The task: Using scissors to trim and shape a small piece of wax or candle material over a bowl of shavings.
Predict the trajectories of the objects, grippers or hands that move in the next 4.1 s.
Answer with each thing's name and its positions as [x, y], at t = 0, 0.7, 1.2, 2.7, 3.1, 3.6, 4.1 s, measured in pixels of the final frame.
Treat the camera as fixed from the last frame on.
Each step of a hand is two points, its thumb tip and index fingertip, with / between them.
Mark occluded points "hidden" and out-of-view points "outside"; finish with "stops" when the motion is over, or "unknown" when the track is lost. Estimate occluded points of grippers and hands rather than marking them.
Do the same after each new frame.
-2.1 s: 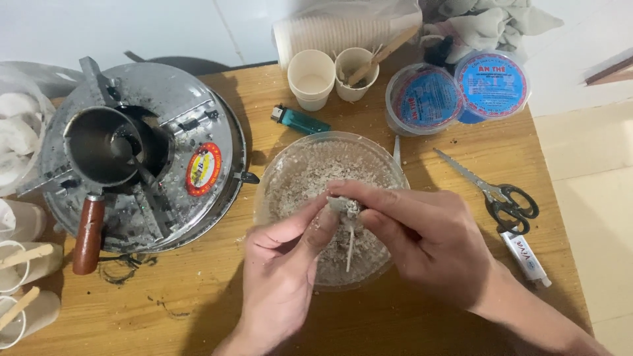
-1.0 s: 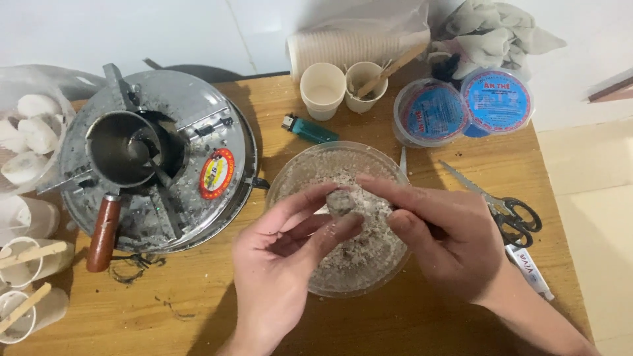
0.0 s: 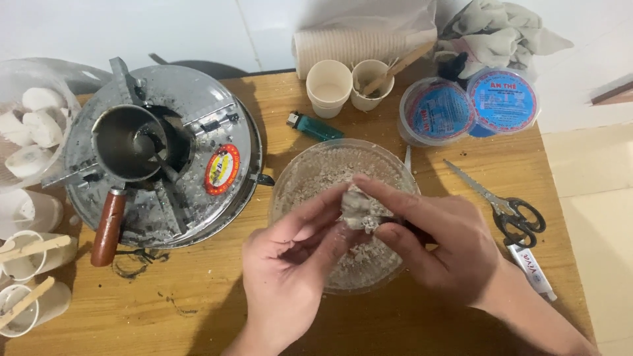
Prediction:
small grey-white wax candle piece with wick: [360, 208] [360, 211] [358, 211] [355, 210] [354, 207] [373, 225] [380, 237]
small dark-handled knife: [392, 221] [385, 218] hidden hidden hidden [402, 228] [415, 237]
left hand: [353, 235]/[344, 187] [358, 236]/[352, 195] [357, 233]/[349, 196] [355, 232]/[343, 202] [353, 230]/[342, 197] [365, 236]/[375, 203] [371, 249]/[380, 211]
right hand: [385, 231]/[365, 181] [381, 229]/[360, 183] [379, 228]/[359, 186] [376, 225]/[358, 187] [375, 222]/[355, 184] [403, 239]/[372, 192] [413, 250]/[377, 202]

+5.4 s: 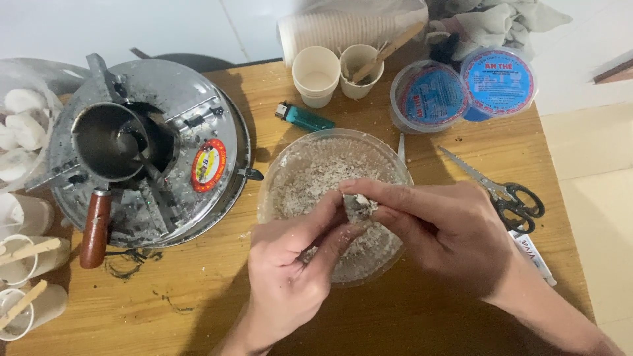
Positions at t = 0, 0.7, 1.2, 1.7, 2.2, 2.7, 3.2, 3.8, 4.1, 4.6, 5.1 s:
small grey-white wax candle piece with wick: [357, 207] [351, 207] [355, 204] [357, 212] [359, 215] [354, 212] [353, 207] [360, 199] [343, 197] stops
small dark-handled knife: hidden hidden hidden [395, 218] hidden hidden hidden hidden hidden [440, 209] [433, 214]
left hand: [353, 227]/[351, 197] [346, 222]/[339, 189] [344, 221]/[339, 199] [335, 219]/[331, 190] [339, 229]/[333, 199] [342, 225]/[336, 195] [346, 222]/[337, 199] [349, 223]/[338, 190] [348, 223]/[329, 184] stops
right hand: [379, 211]/[352, 185] [373, 222]/[346, 180] [374, 207]/[346, 180] [379, 228]/[352, 177] [379, 231]/[349, 182] [376, 224]/[347, 185] [374, 211]/[347, 185] [393, 212]/[357, 168] [377, 214]/[350, 176] [405, 208]/[368, 164] [396, 217]/[360, 167]

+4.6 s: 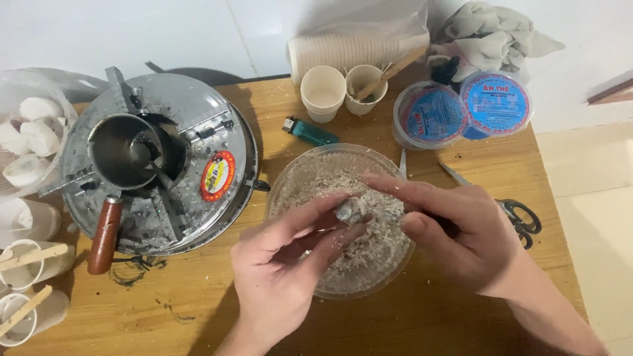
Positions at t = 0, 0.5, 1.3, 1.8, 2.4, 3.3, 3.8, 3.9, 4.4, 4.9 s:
small grey-white wax candle piece with wick: [348, 212] [348, 210] [360, 221] [368, 241] [365, 230] [365, 228] [358, 222] [357, 220] [363, 225] [361, 225]
small dark-handled knife: [441, 223] [435, 228] [416, 238] [405, 244] hidden hidden hidden hidden [434, 239] [435, 238]
left hand: [350, 235]/[341, 199] [353, 233]/[337, 199] [374, 256]/[366, 194] [360, 246]/[343, 260] [365, 238]/[348, 254] [346, 231]/[353, 236] [354, 227]/[339, 246] [347, 226]/[340, 242] [354, 239]/[354, 212] [347, 233]/[345, 238]
right hand: [408, 222]/[373, 179] [399, 230]/[365, 181] [384, 231]/[361, 197] [390, 257]/[357, 208] [391, 237]/[358, 203] [387, 239]/[353, 202] [378, 231]/[348, 198] [377, 227]/[349, 197] [395, 234]/[352, 195] [386, 235]/[352, 197]

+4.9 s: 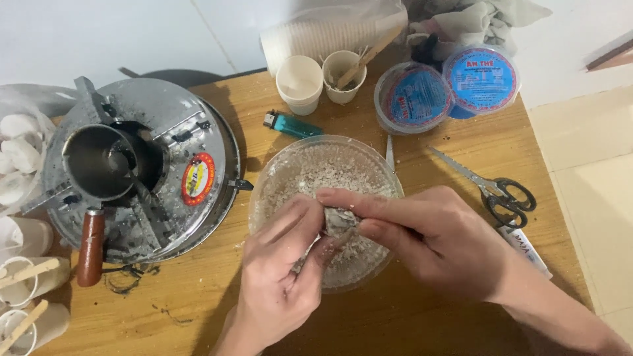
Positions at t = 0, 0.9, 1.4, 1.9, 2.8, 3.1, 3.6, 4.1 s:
small grey-white wax candle piece with wick: [338, 221] [338, 219] [337, 219] [336, 217] [340, 212] [343, 202] [330, 208] [338, 220]
small dark-handled knife: [414, 228] [415, 225] [409, 229] [407, 221] [405, 210] [412, 202] [417, 215] [387, 227]
left hand: [324, 229]/[323, 234] [333, 232]/[330, 209] [324, 224]/[323, 222] [329, 229]/[333, 205] [339, 222]/[333, 188] [348, 218]/[331, 191] [333, 225]/[317, 195] [333, 232]/[327, 206]
right hand: [364, 228]/[328, 192] [371, 226]/[329, 190] [363, 223]/[324, 191] [370, 210]/[331, 184] [351, 230]/[348, 206] [348, 215]/[347, 187] [380, 215]/[344, 173] [361, 241]/[329, 185]

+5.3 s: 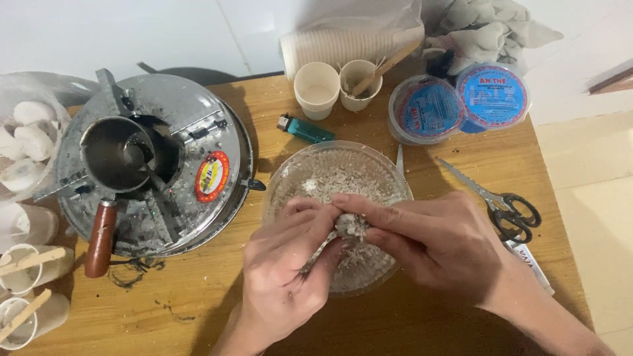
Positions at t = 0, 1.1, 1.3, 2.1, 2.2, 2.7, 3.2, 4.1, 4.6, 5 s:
small grey-white wax candle piece with wick: [349, 226] [347, 224] [345, 222] [338, 213] [340, 213] [352, 226] [354, 229] [354, 234] [351, 235] [352, 229]
small dark-handled knife: hidden [397, 234] hidden hidden hidden [419, 233] [421, 233] [423, 234] [417, 236] [413, 238]
left hand: [343, 234]/[340, 217] [337, 230]/[336, 210] [337, 231]/[333, 209] [335, 223]/[332, 206] [335, 223]/[334, 206] [340, 235]/[344, 223] [341, 236]/[341, 227] [334, 242]/[343, 226] [335, 240]/[339, 234] [342, 236]/[344, 224]
right hand: [369, 235]/[344, 199] [368, 238]/[340, 193] [364, 238]/[340, 194] [358, 223]/[336, 189] [358, 221]/[335, 189] [381, 228]/[343, 196] [374, 238]/[349, 195] [388, 236]/[351, 193] [376, 242]/[346, 205] [373, 225]/[341, 202]

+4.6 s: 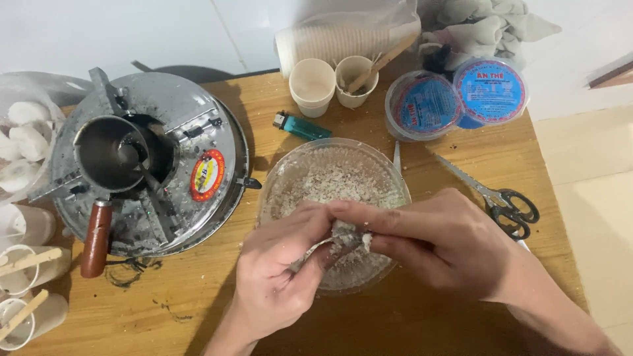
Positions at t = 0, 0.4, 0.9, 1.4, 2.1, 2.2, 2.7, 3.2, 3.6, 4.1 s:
small grey-white wax candle piece with wick: [345, 234] [346, 228] [343, 229] [341, 228] [335, 219] [335, 219] [343, 221] [339, 215] [331, 215] hidden
small dark-handled knife: [412, 235] [408, 237] [403, 239] hidden hidden hidden hidden [389, 216] [409, 210] [404, 208]
left hand: [329, 239]/[333, 234] [336, 235]/[338, 224] [329, 234]/[330, 214] [330, 232]/[332, 213] [330, 225]/[328, 203] [330, 225]/[328, 203] [333, 231]/[337, 219] [331, 228]/[328, 206] [334, 224]/[318, 204] [321, 233]/[309, 219]
right hand: [371, 241]/[340, 204] [368, 224]/[335, 201] [366, 242]/[333, 195] [360, 239]/[335, 200] [353, 229]/[330, 194] [354, 230]/[331, 193] [360, 227]/[336, 196] [364, 223]/[352, 163] [376, 213]/[378, 158] [392, 202]/[399, 167]

